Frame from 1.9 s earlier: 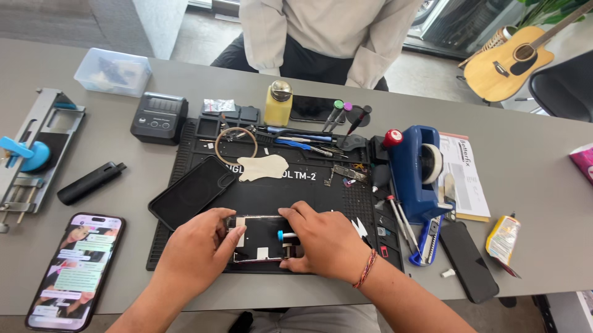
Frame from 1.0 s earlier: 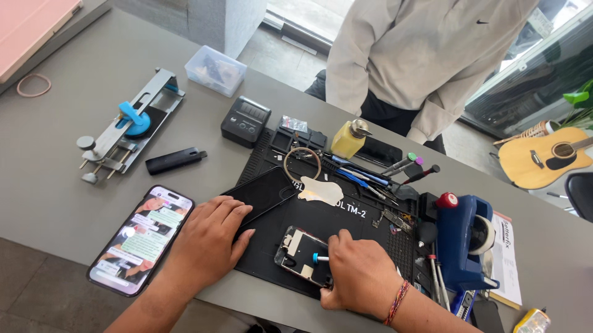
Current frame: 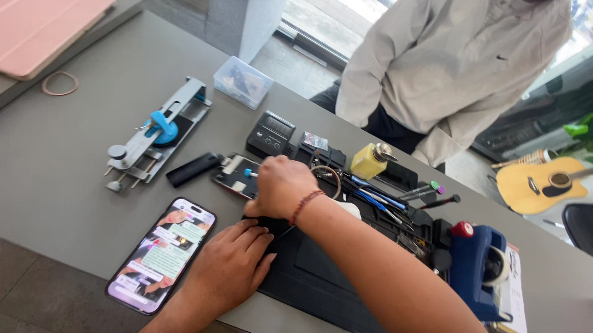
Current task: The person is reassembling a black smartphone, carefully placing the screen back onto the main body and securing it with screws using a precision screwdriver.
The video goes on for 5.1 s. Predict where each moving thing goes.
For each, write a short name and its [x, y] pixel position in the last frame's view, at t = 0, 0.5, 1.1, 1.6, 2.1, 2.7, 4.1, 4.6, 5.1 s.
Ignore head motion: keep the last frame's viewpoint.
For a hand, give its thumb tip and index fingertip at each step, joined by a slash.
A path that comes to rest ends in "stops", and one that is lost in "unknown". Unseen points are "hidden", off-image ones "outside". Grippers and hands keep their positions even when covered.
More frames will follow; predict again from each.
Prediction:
red opened phone with exposed internals: [248, 179] [230, 164] [243, 168] stops
black smartphone with loose screen: [398, 176] [398, 176] [398, 176] [398, 176] [395, 173] [404, 174] [332, 287] [326, 279] [336, 281]
silver precision screwdriver with blue cap: [255, 175] [242, 169] [504, 150] [406, 172] [400, 169] [406, 173] [335, 284] [335, 279] outside
left hand: [275, 259]/[273, 240] [271, 254]/[271, 237] [244, 254]/[248, 234] [239, 259]/[244, 243] [254, 250]/[257, 240] [254, 250]/[256, 240] [297, 278]/[293, 255] [310, 305]/[335, 252] [312, 304]/[337, 256]
right hand: [247, 210]/[268, 186] [251, 190]/[257, 174] [501, 156]/[489, 162] [398, 197]/[396, 163] [397, 194]/[401, 168] [399, 195]/[408, 170] [334, 316]/[344, 280] [334, 311]/[341, 259] [373, 332]/[384, 313]

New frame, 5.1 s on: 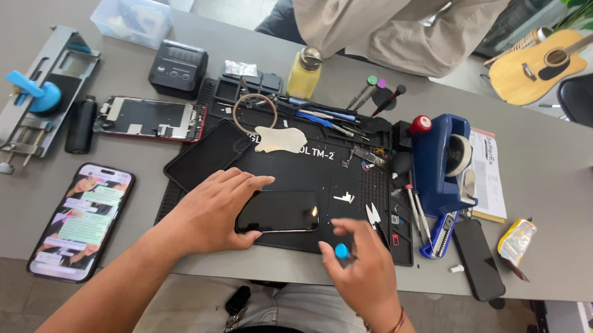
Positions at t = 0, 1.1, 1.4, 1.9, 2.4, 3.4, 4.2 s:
black smartphone with loose screen: [277, 211] [285, 212] [283, 211] [281, 211] [289, 210] [282, 209] [289, 210]
silver precision screwdriver with blue cap: [345, 254] [337, 274] stops
left hand: [258, 239]/[272, 186] [263, 207]/[268, 170] [262, 215]/[268, 172] [259, 233]/[272, 176] [261, 238]/[278, 178] [261, 237]/[276, 182] [261, 237]/[280, 184]
right hand: [324, 249]/[333, 229] [337, 256]/[331, 249] [338, 256]/[331, 249] [338, 257]/[330, 250] [338, 256]/[329, 250] [337, 258]/[328, 252] [336, 255]/[328, 244]

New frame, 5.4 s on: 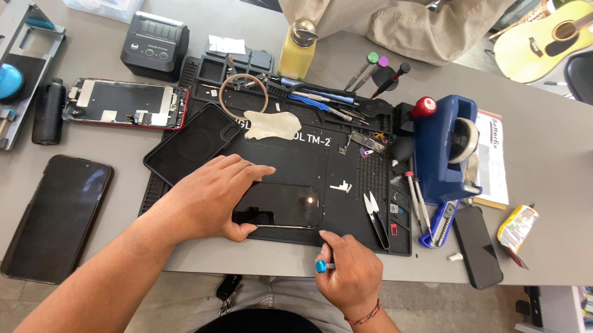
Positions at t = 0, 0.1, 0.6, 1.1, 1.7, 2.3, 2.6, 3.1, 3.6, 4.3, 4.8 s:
silver precision screwdriver with blue cap: [329, 266] [329, 265] [329, 265] [328, 262] [330, 264] [330, 265] [329, 266] [329, 265] [340, 283] [320, 187] [304, 192]
left hand: [252, 230]/[270, 174] [250, 229]/[271, 176] [252, 231]/[271, 177] [249, 231]/[269, 176] [252, 229]/[270, 176] [252, 186]/[252, 162] [244, 180]/[248, 174] [243, 182]/[250, 172] [242, 182]/[252, 169] [242, 178]/[252, 161] [240, 178]/[256, 163]
right hand: [332, 250]/[323, 238] [332, 249]/[322, 237] [332, 250]/[324, 238] [328, 247]/[323, 233] [330, 249]/[324, 236] [329, 250]/[323, 236] [329, 248]/[324, 237] [330, 247]/[324, 236] [342, 261]/[331, 248] [303, 201]/[350, 165] [292, 204]/[325, 173]

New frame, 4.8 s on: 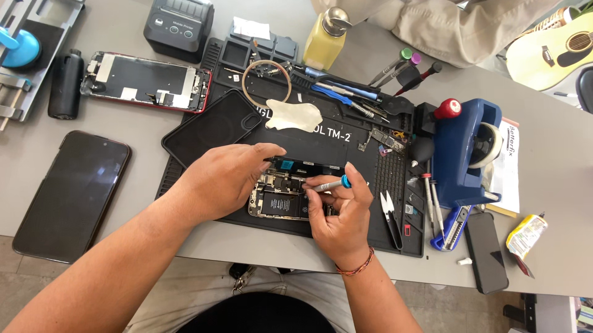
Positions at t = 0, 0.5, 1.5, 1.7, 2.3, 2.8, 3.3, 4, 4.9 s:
silver precision screwdriver with blue cap: [327, 186] [317, 192] [319, 192] [323, 189] [350, 180] [350, 182] [382, 187] [377, 184] [308, 187]
right hand: [313, 197]/[351, 169] [297, 203]/[334, 174] [306, 204]/[335, 176] [304, 204]/[339, 172] [334, 192]/[386, 159] [333, 193]/[378, 166] [372, 191]/[373, 187] [338, 192]/[372, 182] [295, 196]/[321, 168]

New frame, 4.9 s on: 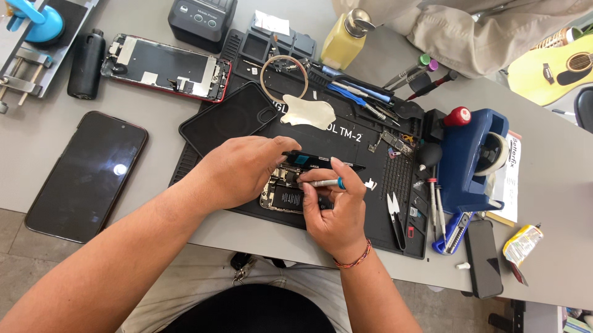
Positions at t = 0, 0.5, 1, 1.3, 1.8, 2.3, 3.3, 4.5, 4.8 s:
silver precision screwdriver with blue cap: [323, 183] [310, 187] [316, 180] [317, 181] [313, 183] [313, 182] [359, 187] [386, 195] [390, 197]
right hand: [309, 191]/[338, 165] [295, 195]/[306, 173] [306, 190]/[322, 159] [306, 191]/[323, 159] [303, 189]/[297, 167] [310, 190]/[310, 160] [338, 194]/[395, 166] [366, 196]/[380, 188] [374, 195]/[386, 192]

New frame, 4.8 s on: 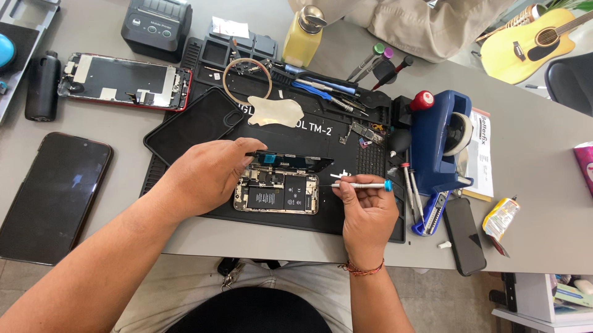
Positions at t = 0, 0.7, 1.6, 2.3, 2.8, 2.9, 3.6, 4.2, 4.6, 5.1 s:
silver precision screwdriver with blue cap: [361, 186] [275, 195] [314, 192] [364, 203] [366, 197] [375, 188] [345, 206] [356, 199] [337, 202] [356, 192]
right hand: [346, 186]/[357, 182] [280, 197]/[272, 185] [309, 197]/[310, 186] [349, 213]/[351, 205] [348, 200]/[349, 194] [354, 196]/[359, 187] [351, 217]/[348, 204] [353, 218]/[351, 198] [350, 216]/[343, 200] [353, 210]/[355, 193]

